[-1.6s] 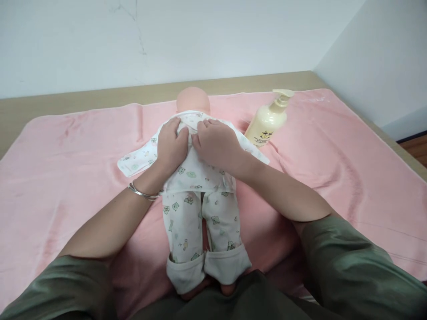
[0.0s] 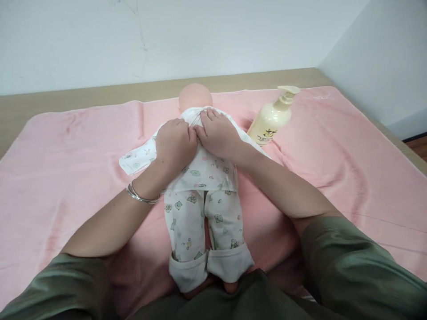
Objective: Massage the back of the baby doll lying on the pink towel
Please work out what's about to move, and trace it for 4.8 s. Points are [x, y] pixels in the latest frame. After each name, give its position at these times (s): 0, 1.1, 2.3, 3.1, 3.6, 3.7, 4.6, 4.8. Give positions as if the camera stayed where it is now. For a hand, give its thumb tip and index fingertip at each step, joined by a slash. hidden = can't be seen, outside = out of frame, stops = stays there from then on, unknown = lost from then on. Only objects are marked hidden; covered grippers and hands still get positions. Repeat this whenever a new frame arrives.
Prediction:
left hand: [190, 127]/[184, 135] [188, 124]/[184, 134] [188, 125]/[191, 126] [186, 125]/[185, 132] [189, 125]/[191, 135] [189, 125]/[191, 133] [188, 126]/[193, 129] [188, 127]/[193, 129]
right hand: [197, 123]/[201, 119] [198, 127]/[203, 131] [195, 129]/[197, 112] [197, 133]/[200, 121] [196, 125]/[201, 117] [196, 125]/[201, 117] [196, 125]/[200, 120] [196, 126]/[200, 120]

